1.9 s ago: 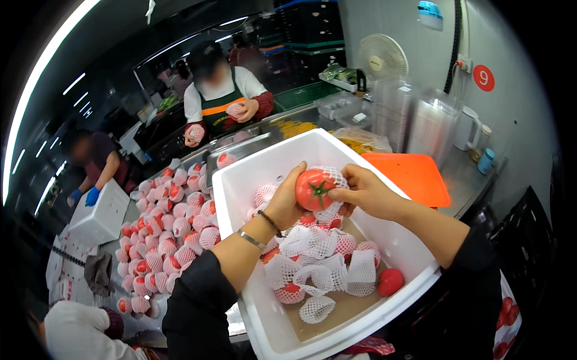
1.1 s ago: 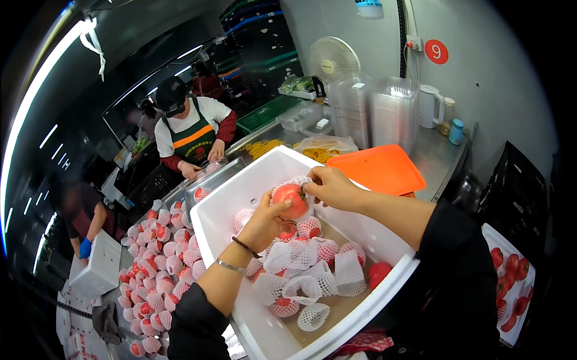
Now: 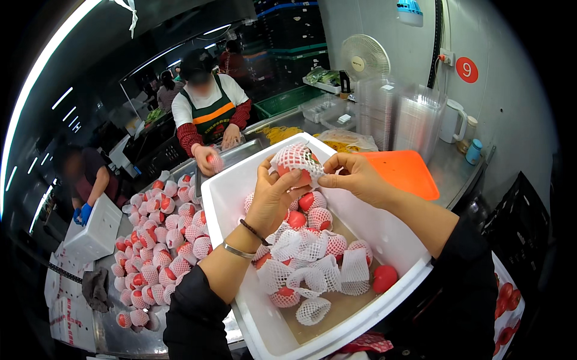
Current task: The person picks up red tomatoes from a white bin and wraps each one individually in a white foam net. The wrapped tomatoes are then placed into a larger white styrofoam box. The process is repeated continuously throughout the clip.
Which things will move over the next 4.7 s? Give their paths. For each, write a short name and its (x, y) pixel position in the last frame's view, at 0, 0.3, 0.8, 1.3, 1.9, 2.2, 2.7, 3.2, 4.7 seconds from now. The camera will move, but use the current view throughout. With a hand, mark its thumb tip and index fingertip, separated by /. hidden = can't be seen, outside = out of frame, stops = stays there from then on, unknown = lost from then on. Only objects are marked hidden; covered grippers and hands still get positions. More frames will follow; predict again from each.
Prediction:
red tomato: (295, 168) (291, 168) (286, 171) (271, 174) (230, 195) (232, 202) (168, 218) (179, 216) hidden
white foam net: (298, 159) (293, 160) (285, 167) (271, 174) (227, 198) (229, 208) (168, 219) (179, 218) hidden
red tomato: hidden hidden hidden hidden hidden hidden (260, 211) (288, 198) (322, 177)
white foam net: hidden hidden hidden hidden hidden hidden (260, 211) (288, 197) (322, 171)
left hand: (296, 170)/(281, 155) (296, 168)/(285, 151) (294, 184)/(287, 147) (282, 178)/(285, 146) (270, 154)/(290, 152) (271, 158)/(291, 157) (152, 220)/(160, 206) (289, 202)/(285, 191) (311, 184)/(306, 166)
right hand: (321, 182)/(321, 172) (322, 180)/(321, 174) (325, 171)/(326, 171) (318, 187)/(320, 179) (319, 207)/(312, 186) (316, 223)/(304, 201) (318, 207)/(307, 187) (319, 202)/(320, 197) (315, 180)/(331, 167)

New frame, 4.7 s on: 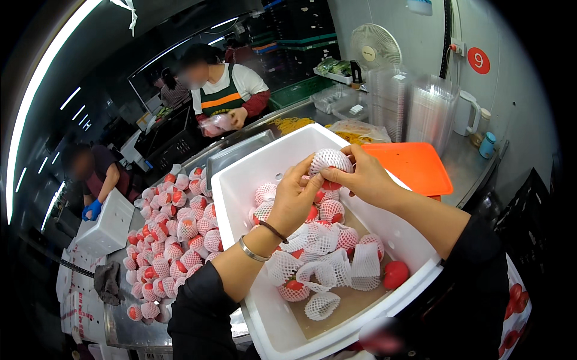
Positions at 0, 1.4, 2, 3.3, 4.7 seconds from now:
red tomato: (330, 169) (335, 167) (344, 144) (312, 177) (292, 174)
white foam net: (330, 163) (317, 202) (297, 188) (321, 156) (295, 174)
left hand: (321, 176)/(316, 157) (319, 173)/(328, 172) (300, 168)/(305, 169) (274, 152)/(314, 155) (305, 162)/(295, 146)
right hand: (325, 173)/(342, 158) (345, 139)/(329, 164) (367, 122)/(341, 147) (322, 180)/(332, 146) (328, 202)/(321, 191)

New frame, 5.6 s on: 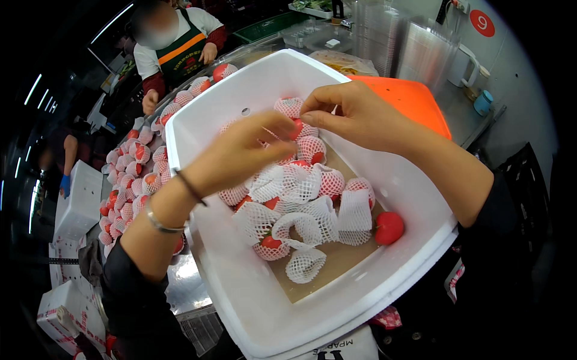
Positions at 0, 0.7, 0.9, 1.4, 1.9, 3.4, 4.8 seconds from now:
red tomato: (360, 193) (351, 190) (291, 130) (283, 118) (284, 119) (283, 107) (266, 106)
white foam net: (360, 189) (352, 184) (289, 124) (281, 100) (262, 95) (360, 208) (360, 208)
white foam net: (354, 212) (327, 230) (309, 176) (304, 217) stops
left hand: (292, 152)/(293, 135) (351, 201)/(348, 165) (309, 131)/(306, 123) (257, 99)/(268, 96) (253, 97)/(264, 97) (242, 95)/(288, 113) (254, 86)/(284, 108)
right hand: (308, 120)/(307, 117) (308, 127)/(306, 121) (301, 120)/(306, 107) (290, 138)/(292, 89) (302, 146)/(280, 87) (295, 124)/(290, 86) (300, 118)/(303, 135)

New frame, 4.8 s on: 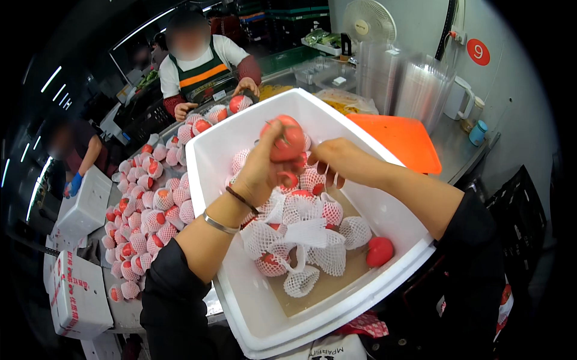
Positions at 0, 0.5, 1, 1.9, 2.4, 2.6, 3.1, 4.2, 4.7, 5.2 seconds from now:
red tomato: (283, 139) (263, 131) (279, 142) (262, 135) (292, 146) (298, 150) (284, 142) (295, 145) (276, 136) (248, 115)
white foam net: (307, 234) (297, 181) (317, 136) (303, 130) (317, 131) (311, 120) (293, 118) (301, 136) (277, 132) (240, 117)
left hand: (275, 122)/(297, 143) (243, 113)/(272, 127) (258, 121)/(286, 121) (229, 117)/(273, 115) (296, 137)/(296, 130) (303, 143)/(290, 128) (288, 137)/(275, 113) (299, 157)/(287, 121) (276, 133)/(265, 118) (225, 117)/(236, 105)
right hand: (309, 152)/(311, 167) (307, 179)/(309, 180) (319, 123)/(319, 142) (313, 127)/(321, 134) (315, 133)/(314, 133) (317, 131)/(318, 128) (315, 127)/(322, 120) (324, 131)/(326, 131) (309, 167)/(308, 148) (317, 139)/(310, 127)

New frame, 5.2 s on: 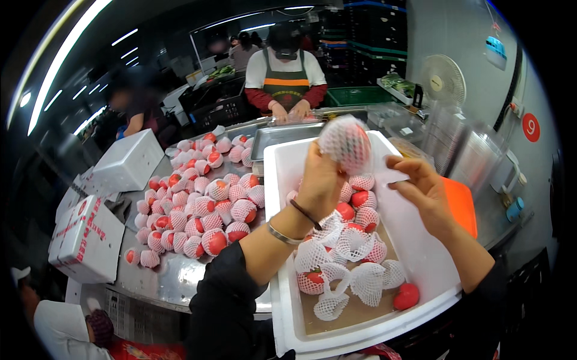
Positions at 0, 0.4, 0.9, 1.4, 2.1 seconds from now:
red tomato: (345, 144) (218, 177) hidden hidden hidden
white foam net: (343, 144) (218, 173) hidden hidden hidden
bunch of white foam nets: (343, 238) (343, 238) (348, 244) (363, 275) (356, 289)
left hand: (327, 138)/(336, 131) (225, 175)/(222, 174) (340, 231)/(350, 208) (343, 284)/(350, 276) (359, 264)/(382, 250)
right hand: (399, 184)/(395, 172) (391, 189)/(387, 189) (387, 203)/(384, 200) (385, 205)/(383, 204) (380, 209)/(381, 208)

